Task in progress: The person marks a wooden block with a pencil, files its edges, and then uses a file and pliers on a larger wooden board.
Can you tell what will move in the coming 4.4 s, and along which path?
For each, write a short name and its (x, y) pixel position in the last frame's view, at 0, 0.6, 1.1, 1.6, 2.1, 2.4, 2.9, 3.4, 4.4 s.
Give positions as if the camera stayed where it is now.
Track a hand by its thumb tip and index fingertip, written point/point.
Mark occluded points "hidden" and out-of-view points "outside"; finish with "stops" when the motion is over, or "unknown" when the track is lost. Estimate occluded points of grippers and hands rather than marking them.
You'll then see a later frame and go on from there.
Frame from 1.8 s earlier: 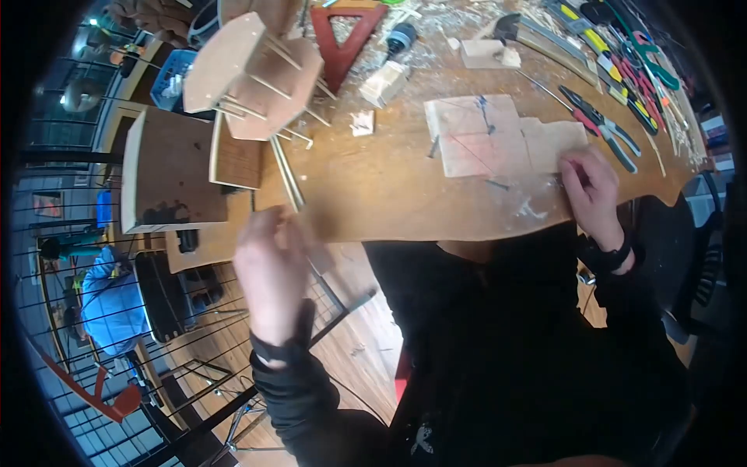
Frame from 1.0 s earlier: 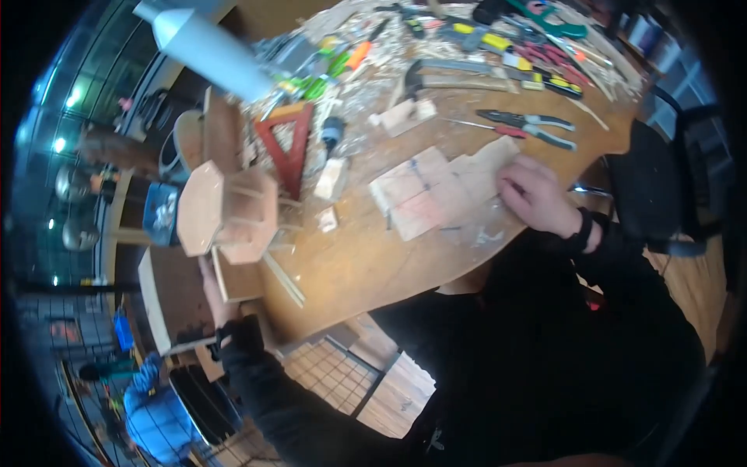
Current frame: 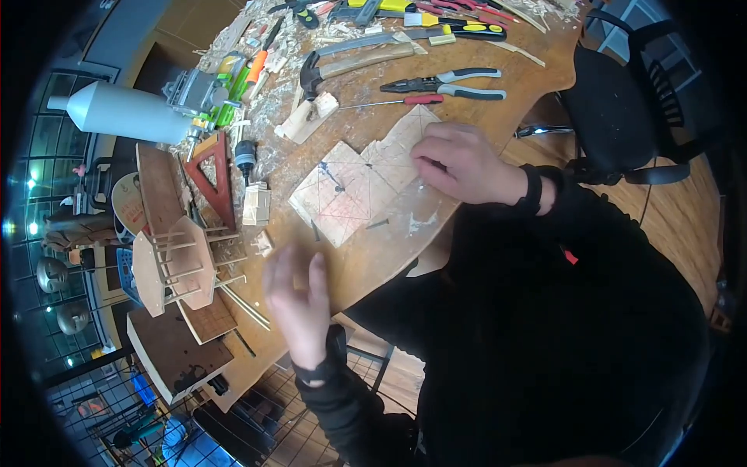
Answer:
left hand: (312, 258)/(289, 246) (313, 236)/(309, 237) (304, 238)/(304, 237) (313, 234)/(319, 219) (318, 230)/(321, 220) (324, 228)/(321, 222) (314, 216)/(321, 205) (383, 259)/(374, 253) (527, 318)/(533, 307)

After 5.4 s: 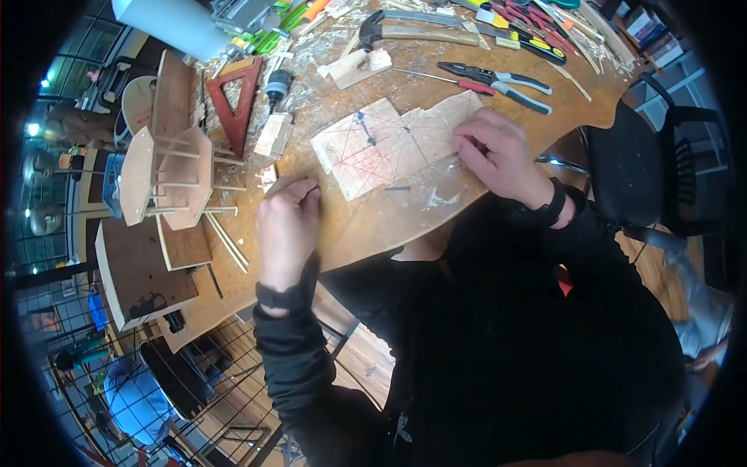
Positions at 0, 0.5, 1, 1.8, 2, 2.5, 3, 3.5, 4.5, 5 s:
small dark nail: (312, 190) hidden hidden (332, 179) stops
left hand: (311, 190)/(309, 181) (316, 184)/(316, 176) (322, 171)/(322, 173) (322, 191)/(325, 180) (269, 248)/(270, 238) (190, 266)/(168, 245) (170, 287)/(154, 272) (182, 263)/(181, 264) (181, 264)/(168, 265) (195, 268)/(185, 271)

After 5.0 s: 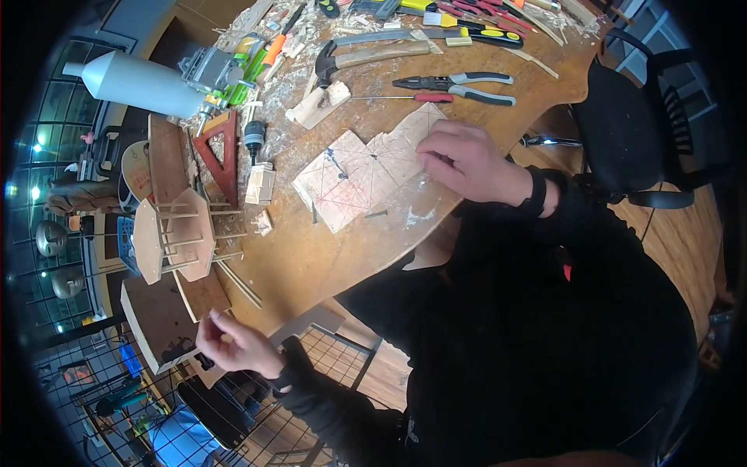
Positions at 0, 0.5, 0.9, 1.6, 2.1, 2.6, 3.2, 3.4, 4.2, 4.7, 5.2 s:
red-handled metal file: (405, 98) (399, 96) (398, 96) (416, 135) (421, 129) (438, 134) (440, 128) (443, 131) (445, 134) hidden hidden
left hand: (212, 312)/(204, 316) (346, 187)/(334, 179) (344, 181)/(338, 180) (376, 201)/(341, 188) (377, 203)/(339, 187) (375, 199)/(339, 185) (374, 191)/(341, 184) (377, 200)/(346, 190) (382, 200)/(342, 188) stops
right hand: (426, 159)/(427, 157) (411, 99)/(411, 93) (424, 104)/(421, 97) (450, 162)/(426, 145) (447, 152)/(429, 140) (465, 160)/(446, 140) (467, 161)/(453, 146) (473, 163)/(456, 146) (486, 154)/(462, 139) unknown

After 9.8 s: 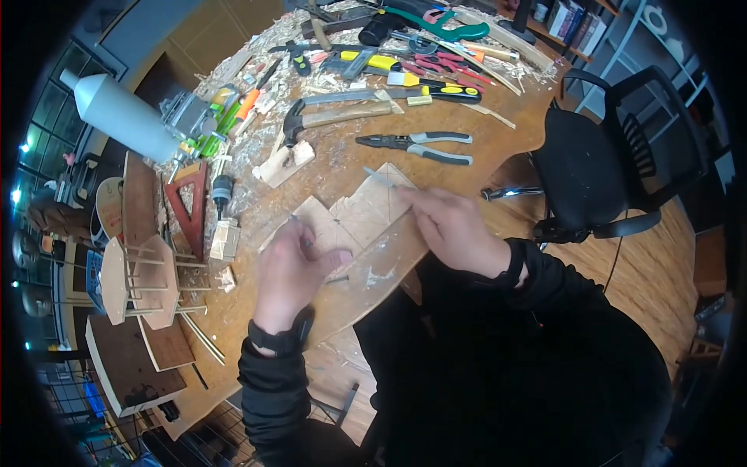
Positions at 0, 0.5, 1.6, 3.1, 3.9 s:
red-handled metal file: (390, 183) (395, 189) (430, 157) (434, 120) (436, 122)
left hand: (346, 256)/(305, 246) (345, 258)/(306, 245) (341, 253)/(306, 245) (307, 231)/(298, 232) (308, 231)/(299, 233)
right hand: (420, 213)/(402, 192) (424, 214)/(408, 196) (452, 182)/(440, 160) (453, 158)/(447, 135) (454, 156)/(450, 136)

